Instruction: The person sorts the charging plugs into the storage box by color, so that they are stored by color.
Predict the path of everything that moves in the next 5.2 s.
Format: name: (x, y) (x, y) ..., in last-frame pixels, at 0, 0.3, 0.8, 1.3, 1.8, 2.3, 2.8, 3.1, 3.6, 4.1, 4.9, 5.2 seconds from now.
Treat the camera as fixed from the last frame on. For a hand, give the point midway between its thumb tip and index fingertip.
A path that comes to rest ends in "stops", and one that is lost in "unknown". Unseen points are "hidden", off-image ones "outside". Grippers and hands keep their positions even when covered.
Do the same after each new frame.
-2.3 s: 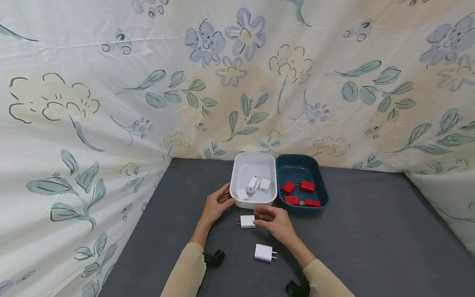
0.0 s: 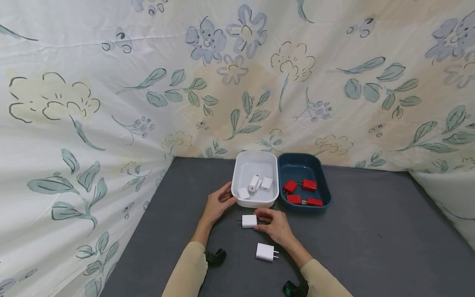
white charging plug: (249, 221) (250, 221) (250, 219) (249, 216) (251, 214) (251, 209) (253, 203) (252, 201) (254, 193) (258, 183) (262, 177) (262, 175)
right hand: (256, 221) (257, 220) (257, 218) (258, 215) (259, 212) (260, 209) (261, 203) (261, 200) (263, 192) (266, 183) (270, 176) (270, 174)

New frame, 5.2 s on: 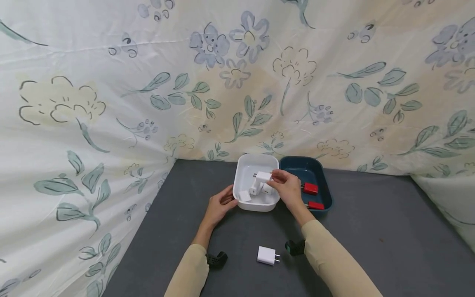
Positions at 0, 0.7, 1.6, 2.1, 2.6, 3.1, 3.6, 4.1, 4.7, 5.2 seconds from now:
white charging plug: (263, 177) (263, 172) (246, 180) stops
right hand: (271, 177) (271, 171) (269, 165) (273, 170) (273, 174) (270, 179) (268, 184) (269, 188) (270, 193) (270, 202)

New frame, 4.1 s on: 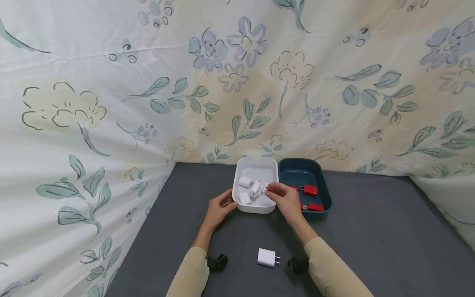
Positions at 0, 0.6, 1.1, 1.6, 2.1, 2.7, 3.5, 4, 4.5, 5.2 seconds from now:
right hand: (268, 189) (269, 195) (270, 204) (270, 211) (272, 218) (269, 230) (265, 244) (265, 249) (266, 255) (267, 246)

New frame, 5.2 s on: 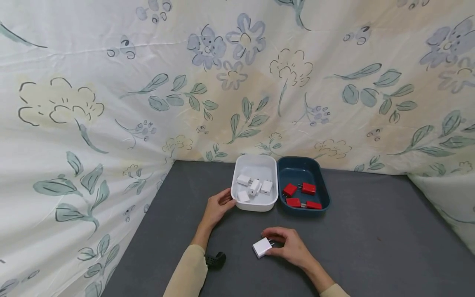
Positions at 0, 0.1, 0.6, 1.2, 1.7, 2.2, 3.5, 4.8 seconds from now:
white charging plug: (262, 247) (262, 248) (261, 248) (261, 248) (263, 241) (263, 231) (266, 209) (267, 193)
right hand: (266, 244) (266, 245) (266, 247) (266, 246) (268, 238) (269, 228) (271, 207) (272, 193)

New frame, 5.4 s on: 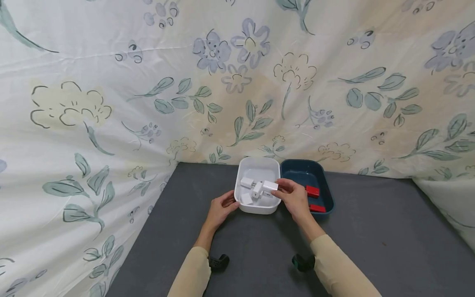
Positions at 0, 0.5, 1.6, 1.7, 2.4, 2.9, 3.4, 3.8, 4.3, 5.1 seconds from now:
white charging plug: (270, 187) (267, 184) (266, 181) (265, 181) (259, 203) stops
left hand: (238, 197) (238, 198) (238, 198) (238, 198) (238, 198) (238, 198) (238, 197) (238, 196) (245, 184) (263, 170)
right hand: (276, 186) (272, 184) (271, 179) (270, 179) (274, 181) (276, 181) (276, 184) (284, 184) (291, 180) (292, 173)

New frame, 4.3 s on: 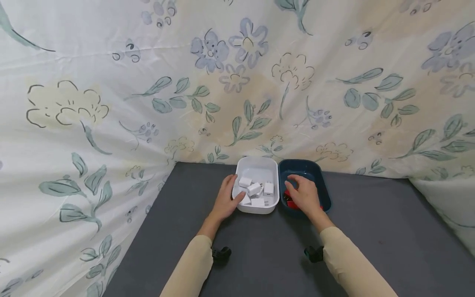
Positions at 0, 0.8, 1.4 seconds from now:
left hand: (243, 184) (261, 170) (265, 169)
right hand: (289, 180) (290, 172) (289, 169)

